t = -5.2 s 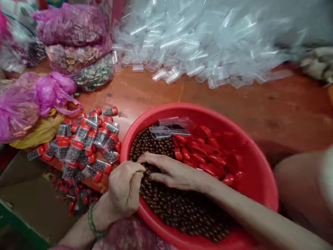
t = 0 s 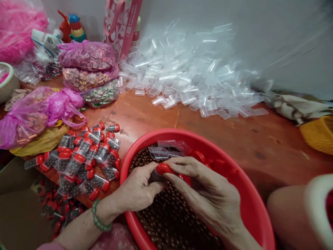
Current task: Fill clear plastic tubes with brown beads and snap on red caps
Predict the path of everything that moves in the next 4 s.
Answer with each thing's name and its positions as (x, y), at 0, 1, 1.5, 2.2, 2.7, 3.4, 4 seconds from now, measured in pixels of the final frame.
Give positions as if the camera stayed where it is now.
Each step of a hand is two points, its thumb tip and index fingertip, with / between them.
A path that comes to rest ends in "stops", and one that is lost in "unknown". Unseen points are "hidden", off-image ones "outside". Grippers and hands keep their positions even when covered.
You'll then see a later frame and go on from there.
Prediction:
clear plastic tube: (157, 176) (157, 180) (156, 186) (150, 184) (149, 180) (153, 180) (150, 183)
red plastic cap: (164, 169) (160, 173) (161, 174) (153, 171) (151, 168) (154, 167) (151, 172)
left hand: (169, 186)/(182, 175) (175, 194)/(180, 190) (160, 156)/(171, 180) (149, 157)/(157, 170) (153, 152)/(156, 173) (152, 152)/(164, 173) (152, 158)/(153, 174)
right hand: (167, 175)/(167, 172) (157, 196)/(159, 171) (155, 186)/(152, 167) (148, 185)/(146, 160) (153, 181)/(151, 162) (152, 184)/(149, 162) (155, 186)/(146, 168)

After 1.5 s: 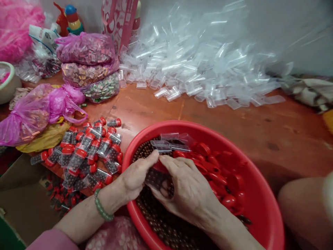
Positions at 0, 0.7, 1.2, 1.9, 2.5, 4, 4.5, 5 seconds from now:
clear plastic tube: (155, 178) (149, 176) (148, 172) (152, 173) (148, 175) (71, 147) stops
red plastic cap: (160, 166) (152, 163) (151, 160) (153, 160) (149, 165) (72, 140) stops
clear plastic tube: hidden hidden hidden hidden hidden (155, 180) (167, 197) (166, 190)
left hand: (160, 148)/(172, 172) (149, 150)/(158, 162) (153, 144)/(157, 166) (151, 144)/(164, 165) (152, 151)/(153, 167) (143, 172)/(155, 167) (161, 197)/(172, 187) (162, 192)/(177, 186)
right hand: (156, 178)/(152, 159) (149, 178)/(146, 153) (154, 174)/(151, 155) (152, 176)/(149, 155) (155, 178)/(146, 160) (157, 189)/(157, 189) (161, 182)/(162, 188) (175, 173)/(167, 173)

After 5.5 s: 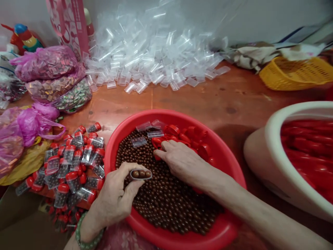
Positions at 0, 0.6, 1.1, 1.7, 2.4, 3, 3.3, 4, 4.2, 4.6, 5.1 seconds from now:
clear plastic tube: (140, 175) (135, 169) (138, 166) (136, 166) (136, 164) (130, 155) (133, 155) (131, 155) (132, 156) (130, 153) (132, 155)
red plastic cap: (158, 154) (156, 141) (155, 150) (142, 154) (139, 154) (140, 136) (144, 140) (133, 150) (135, 149) (143, 146) (139, 145)
left hand: (140, 179)/(147, 173) (143, 172)/(144, 168) (146, 171)/(149, 161) (145, 170)/(150, 159) (145, 171)/(147, 161) (136, 162)/(134, 138) (139, 160)/(145, 152) (142, 159)/(146, 160) (142, 159)/(144, 161) (138, 156)/(141, 154) (139, 159)/(143, 150)
right hand: (165, 156)/(159, 159) (159, 144)/(154, 144) (158, 144)/(156, 144) (145, 157)/(144, 153) (143, 160)/(142, 154) (140, 133)/(139, 132) (140, 138)/(137, 128) (139, 151)/(121, 144) (139, 152)/(122, 141) (147, 152)/(130, 140) (140, 149)/(133, 139)

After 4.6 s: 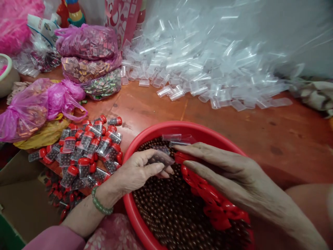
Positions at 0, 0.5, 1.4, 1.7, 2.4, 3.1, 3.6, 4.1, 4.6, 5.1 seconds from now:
clear plastic tube: (161, 160) (163, 163) (157, 165) (151, 160) (153, 160) (156, 162) (156, 165) (161, 171) (154, 165) (155, 166)
red plastic cap: (183, 158) (177, 155) (163, 158) (156, 151) (159, 152) (162, 155) (161, 157) (165, 165) (159, 157) (160, 158)
left hand: (172, 167)/(173, 165) (172, 170)/(178, 162) (168, 170)/(175, 164) (168, 164)/(169, 163) (170, 164)/(168, 167) (178, 172)/(179, 158) (174, 174)/(182, 161) (171, 181)/(178, 172) (179, 176)/(176, 169) (180, 174)/(176, 172)
right hand: (183, 165)/(170, 147) (176, 160)/(174, 146) (163, 165)/(167, 156) unknown

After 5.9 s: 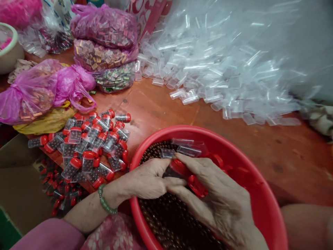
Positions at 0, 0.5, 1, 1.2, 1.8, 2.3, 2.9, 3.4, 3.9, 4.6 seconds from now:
clear plastic tube: (173, 172) (168, 175) (163, 173) (161, 175) hidden hidden hidden hidden hidden hidden
red plastic cap: (180, 167) (175, 164) (168, 162) (164, 163) hidden hidden hidden hidden hidden hidden
clear plastic tube: hidden hidden hidden hidden (187, 146) (187, 146) (156, 172) (165, 200) (172, 192) (178, 194)
left hand: (196, 187)/(198, 184) (174, 140)/(194, 170) unknown
right hand: (169, 180)/(174, 153) (156, 172)/(173, 150) (154, 172)/(163, 152) (157, 175)/(162, 157) (192, 152)/(186, 148) (191, 153)/(188, 154) (160, 182)/(153, 180) (152, 186)/(149, 189) (183, 194)/(178, 197) (215, 165)/(205, 160)

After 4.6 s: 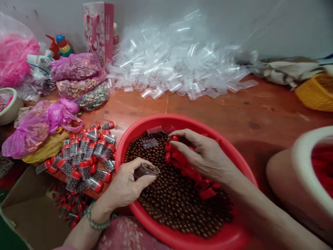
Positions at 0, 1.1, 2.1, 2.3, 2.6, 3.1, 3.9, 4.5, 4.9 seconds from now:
clear plastic tube: (147, 171) (149, 164) (145, 164) (140, 161) (145, 162) (147, 160) (147, 157) (146, 156) (146, 154)
red plastic cap: (172, 141) (163, 159) (154, 157) (163, 148) (164, 145) (161, 151) (162, 150) (155, 151) hidden
left hand: (157, 178)/(156, 174) (162, 167)/(158, 164) (156, 171)/(158, 166) (150, 169)/(154, 164) (152, 166)/(157, 161) (157, 168)/(160, 161) (157, 164)/(161, 158) (157, 163)/(162, 157) (156, 161)/(159, 154)
right hand: (171, 142)/(167, 141) (169, 163)/(154, 154) (156, 160)/(152, 154) (162, 152)/(162, 144) (165, 148)/(167, 140) (161, 154)/(161, 147) (164, 153)/(164, 145) (164, 160)/(152, 150) unknown

